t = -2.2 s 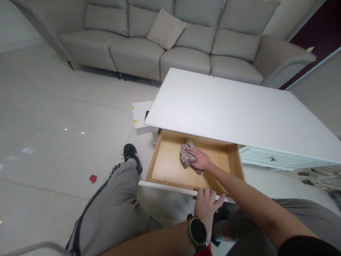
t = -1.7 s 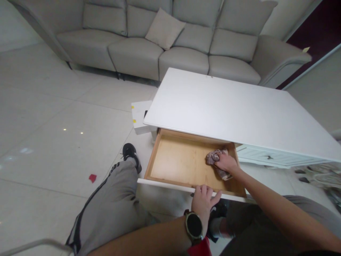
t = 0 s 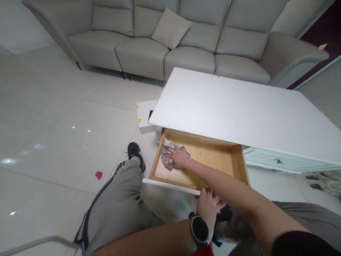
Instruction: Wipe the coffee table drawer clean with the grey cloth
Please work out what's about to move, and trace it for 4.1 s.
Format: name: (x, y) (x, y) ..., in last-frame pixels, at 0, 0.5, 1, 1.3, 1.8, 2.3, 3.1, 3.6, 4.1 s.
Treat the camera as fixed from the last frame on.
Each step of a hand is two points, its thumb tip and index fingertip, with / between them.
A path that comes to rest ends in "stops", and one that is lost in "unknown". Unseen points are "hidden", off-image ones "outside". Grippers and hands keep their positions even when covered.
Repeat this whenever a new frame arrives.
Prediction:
grey patterned cloth: (172, 156) (209, 153) (223, 166) (224, 170) (196, 155) (175, 152) (222, 161) (201, 156) (182, 157)
left hand: (216, 204)/(221, 204) (217, 202)/(226, 196) stops
right hand: (173, 163)/(165, 154) (212, 162)/(205, 150) (220, 171)/(219, 159) (219, 173)/(218, 160) (192, 160)/(191, 151) (173, 161)/(169, 149) (217, 166)/(217, 154) (193, 163)/(196, 151) (177, 165)/(178, 153)

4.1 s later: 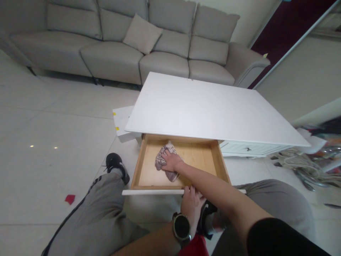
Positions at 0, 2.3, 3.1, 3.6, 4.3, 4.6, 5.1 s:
grey patterned cloth: (166, 161) (177, 187) (148, 181) (151, 163) (183, 167) (179, 171) (162, 177)
wooden drawer with white front: (181, 166) (182, 164) (183, 161) (185, 158) (190, 160) stops
left hand: (202, 199)/(204, 197) (209, 208)/(213, 203) unknown
right hand: (162, 169)/(162, 157) (176, 194)/(172, 187) (151, 200)/(140, 191) (154, 178)/(149, 164) (195, 160)/(195, 149) (206, 164)/(205, 161) (219, 174)/(214, 174)

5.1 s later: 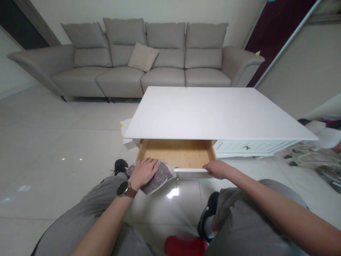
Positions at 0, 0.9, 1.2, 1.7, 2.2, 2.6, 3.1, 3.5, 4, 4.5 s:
grey patterned cloth: (154, 176) (151, 157) (149, 156) (185, 156) (211, 156) (181, 156) (159, 155) stops
wooden drawer with white front: (176, 157) (181, 150) stops
left hand: (158, 165)/(157, 161) (156, 161)/(150, 151) (153, 160)/(148, 150) (197, 161)/(190, 151) (218, 163)/(216, 151) (189, 161)/(187, 150) (161, 161)/(158, 149) (162, 161)/(158, 150) (162, 161)/(158, 150) (157, 159)/(158, 153)
right hand: (210, 172)/(207, 173) (209, 161)/(202, 156) (207, 157)/(202, 153) (216, 147)/(213, 146) (214, 144)/(212, 145) (213, 148)/(211, 148) (210, 153)/(208, 153) (208, 158)/(205, 155) stops

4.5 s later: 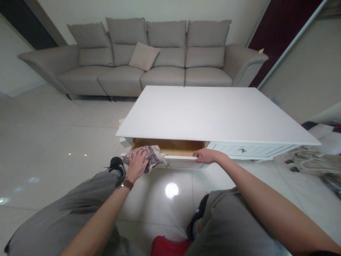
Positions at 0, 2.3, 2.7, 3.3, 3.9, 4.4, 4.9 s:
grey patterned cloth: (149, 156) (128, 164) (126, 153) (169, 159) (166, 158) (179, 162) (164, 161)
left hand: (147, 159)/(148, 153) (126, 159)/(130, 158) (128, 153)/(126, 150) (189, 162)/(186, 154) (178, 164)/(179, 154) (174, 155)/(176, 150) (144, 157)/(142, 158)
right hand: (196, 161)/(194, 158) (195, 163)/(191, 159) (193, 164)/(191, 160) (203, 158)/(198, 151) (203, 156)/(200, 153) (185, 172)/(177, 151) (167, 167)/(165, 152)

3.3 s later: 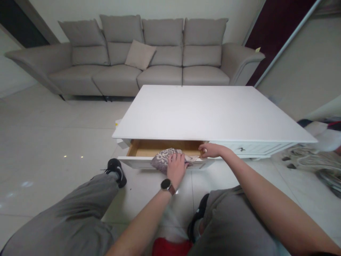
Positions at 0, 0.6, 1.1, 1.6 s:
grey patterned cloth: (168, 160) (165, 159) (179, 163) (163, 162)
left hand: (188, 163)/(185, 155) (178, 164)/(178, 155) (173, 156)/(175, 150) (142, 158)/(141, 160)
right hand: (203, 158)/(198, 151) (203, 156)/(199, 153) (185, 172)/(176, 151) (166, 168)/(164, 152)

